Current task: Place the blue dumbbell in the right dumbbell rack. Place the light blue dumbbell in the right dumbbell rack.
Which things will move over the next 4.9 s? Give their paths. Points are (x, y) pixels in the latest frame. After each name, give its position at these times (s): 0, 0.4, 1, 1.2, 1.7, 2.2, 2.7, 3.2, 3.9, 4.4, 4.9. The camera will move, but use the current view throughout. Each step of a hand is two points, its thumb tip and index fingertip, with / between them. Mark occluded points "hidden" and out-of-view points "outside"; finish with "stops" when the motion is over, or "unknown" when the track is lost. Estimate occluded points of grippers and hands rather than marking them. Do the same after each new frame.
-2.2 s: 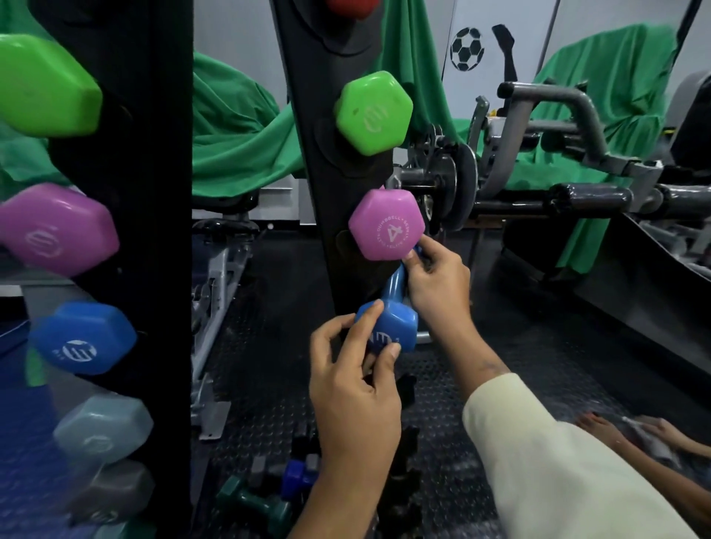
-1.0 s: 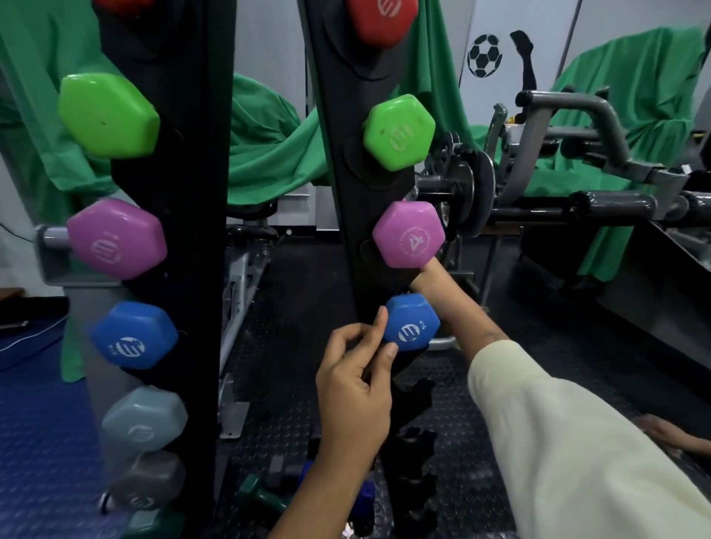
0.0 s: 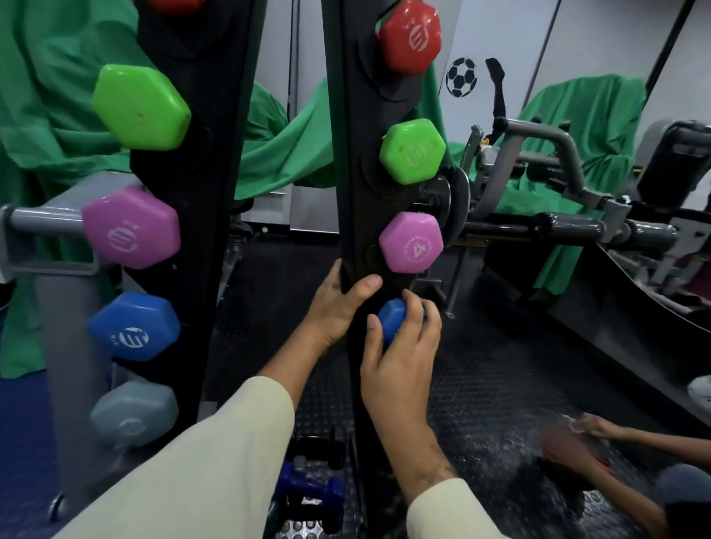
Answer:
left hand: (379, 281)/(371, 268) (376, 305)/(367, 276) (374, 363)/(346, 301) (367, 357)/(349, 303) (372, 350)/(346, 302) (361, 391)/(338, 352) (283, 527)/(267, 489) outside outside/(262, 518) (288, 503)/(273, 470) (289, 494)/(288, 458)
right hand: (375, 318)/(406, 293) (380, 348)/(407, 294) (373, 330)/(396, 297) (373, 332)/(398, 299) (375, 332)/(399, 299) (378, 376)/(409, 306) (330, 530)/(339, 471) outside/(316, 534) outside/(316, 514) (317, 516)/(323, 488) (320, 502)/(325, 480)

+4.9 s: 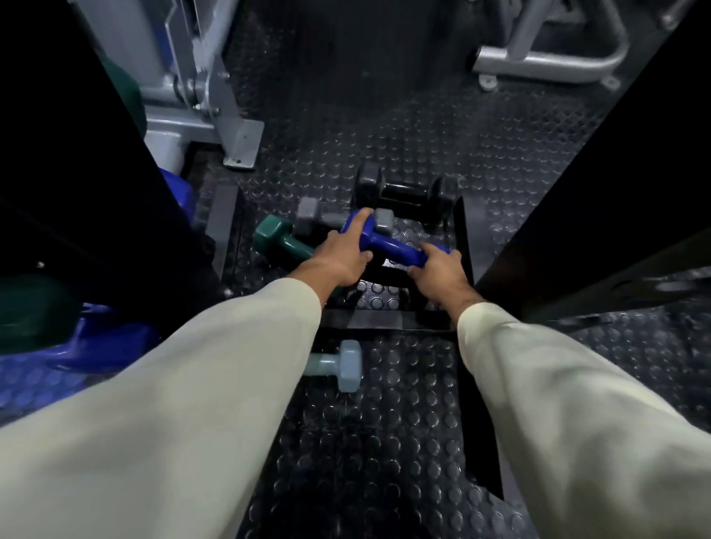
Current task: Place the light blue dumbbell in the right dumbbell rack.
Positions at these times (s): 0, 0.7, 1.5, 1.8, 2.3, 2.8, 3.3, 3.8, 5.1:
light blue dumbbell: (328, 365) (328, 365) (328, 365) (328, 365) (311, 365) (340, 354) hidden hidden hidden
dark royal blue dumbbell: (393, 248) (398, 274) (386, 294) stops
left hand: (369, 255)/(370, 208) (376, 295)/(373, 253) (304, 302)/(310, 294) (287, 360)/(267, 322) (271, 384)/(277, 346) (292, 377)/(268, 321) unknown
right hand: (412, 271)/(420, 246) (422, 287)/(417, 267) (404, 313)/(403, 278) (346, 364)/(375, 332) (330, 382)/(355, 356) (376, 377)/(398, 329) unknown

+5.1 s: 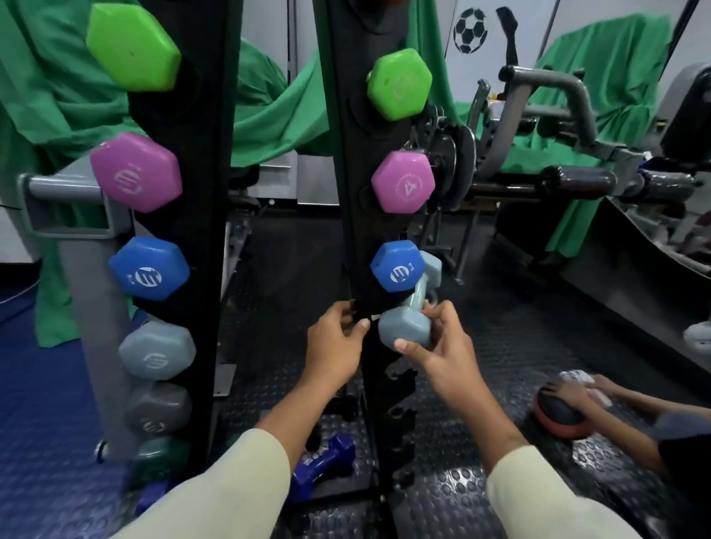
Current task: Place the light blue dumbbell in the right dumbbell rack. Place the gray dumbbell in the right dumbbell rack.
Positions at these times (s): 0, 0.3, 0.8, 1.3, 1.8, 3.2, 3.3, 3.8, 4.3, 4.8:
light blue dumbbell: (412, 308) (411, 316) (408, 317) (400, 325) (410, 321) (391, 323) (390, 322) (399, 328) stops
left hand: (365, 321)/(356, 303) (368, 316)/(363, 309) (355, 241)/(379, 251) (364, 243)/(386, 260) (358, 240)/(379, 252) (366, 317)/(352, 278) (365, 323)/(351, 288) (351, 340)/(343, 303) (300, 423)/(291, 386) (278, 474)/(268, 444)
right hand: (396, 341)/(421, 323) (399, 343)/(419, 321) (397, 338)/(417, 298) (384, 341)/(403, 302) (400, 335)/(419, 304) (373, 345)/(403, 308) (373, 345)/(404, 308) (371, 381)/(409, 321) (337, 468)/(353, 412) (320, 495)/(328, 447)

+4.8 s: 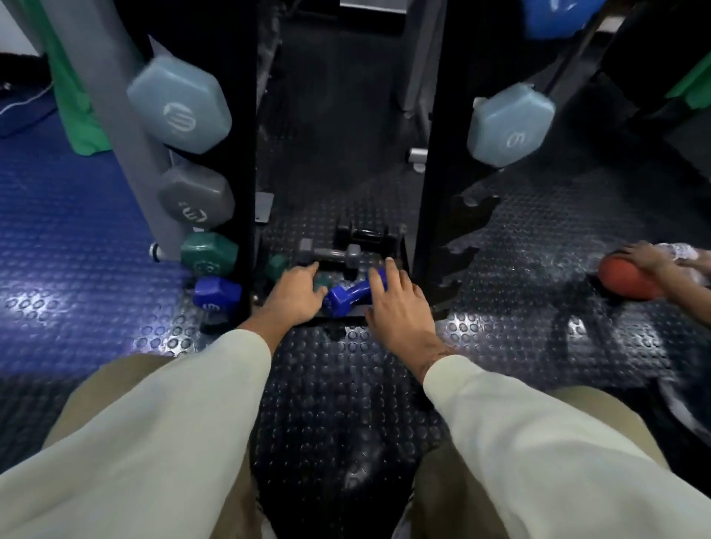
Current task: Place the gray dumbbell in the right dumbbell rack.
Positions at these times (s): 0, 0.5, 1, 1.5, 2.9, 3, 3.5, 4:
dark royal blue dumbbell: (353, 293) (353, 293) (359, 287) (359, 289) (346, 351) stops
gray dumbbell: (330, 255) (330, 255) (330, 255) (330, 255) (330, 255) (330, 255) (330, 256) (332, 272)
left hand: (324, 286)/(313, 260) (322, 297)/(315, 284) (357, 291)/(336, 283) (354, 296)/(339, 287) (321, 274)/(315, 269) (321, 264)/(313, 255) (325, 260)/(309, 231) (314, 268)/(313, 246)
right hand: (366, 309)/(377, 269) (359, 301)/(365, 274) (368, 283)/(378, 268) (379, 280)/(375, 267) (347, 276)/(357, 275) (342, 271)/(350, 263) (344, 269)/(352, 245) (348, 283)/(354, 263)

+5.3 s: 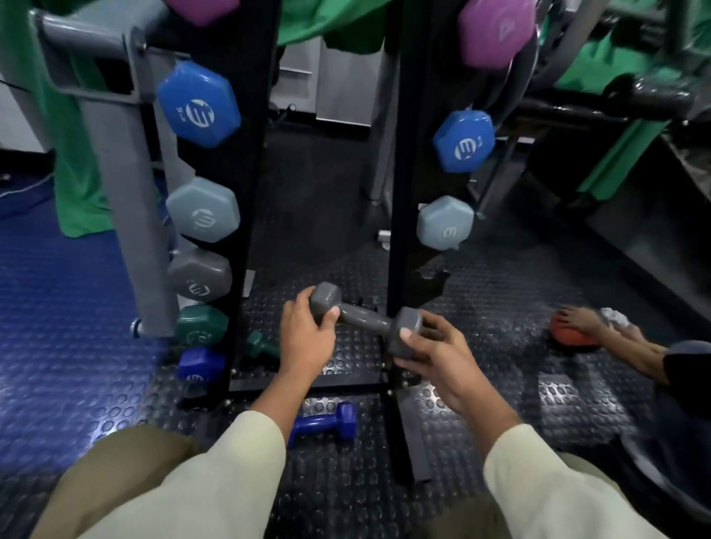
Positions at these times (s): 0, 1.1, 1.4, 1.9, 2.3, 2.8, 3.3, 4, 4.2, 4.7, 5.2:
gray dumbbell: (366, 319) (418, 337) (425, 355) (431, 343) (453, 305) (456, 286) (445, 263) (428, 269) (425, 278) (431, 280) (421, 287)
left hand: (334, 308)/(316, 289) (400, 295)/(402, 289) (412, 306)/(414, 291) (433, 290)/(428, 268) (420, 300)/(434, 296) (457, 313)/(434, 297) (470, 269)/(448, 269) (444, 262)/(435, 272) (443, 264)/(439, 274) (446, 281)/(439, 258) (379, 226)/(392, 237)
right hand: (402, 335)/(412, 316) (438, 311)/(427, 297) (432, 294)/(434, 280) (445, 291)/(453, 271) (488, 267)/(503, 257) (477, 246)/(490, 235) (449, 219)/(461, 204) (434, 219)/(432, 200) (425, 223)/(416, 204) (425, 230)/(417, 217) (442, 242)/(434, 233)

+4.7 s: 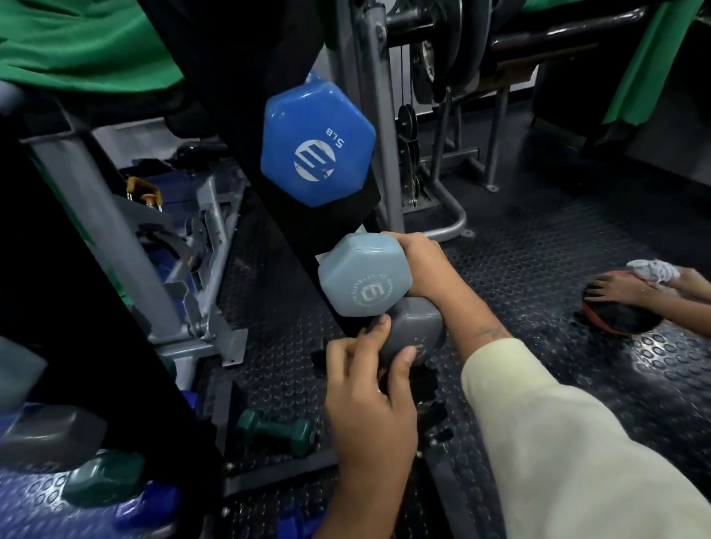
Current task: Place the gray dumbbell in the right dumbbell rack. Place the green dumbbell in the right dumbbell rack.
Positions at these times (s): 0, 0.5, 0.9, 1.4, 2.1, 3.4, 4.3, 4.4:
left hand: (408, 349)/(388, 318) (288, 292)/(318, 297) (288, 242)/(363, 248) (284, 253)/(354, 253) (340, 319)/(306, 267) (258, 533)/(250, 496) (270, 440)/(257, 434) (264, 426)/(247, 416)
right hand: (378, 263)/(363, 247) (400, 278)/(389, 266) (350, 363)/(411, 312) (353, 356)/(412, 307) (367, 375)/(386, 321) outside/(365, 480) (307, 460)/(316, 441) (295, 455)/(307, 433)

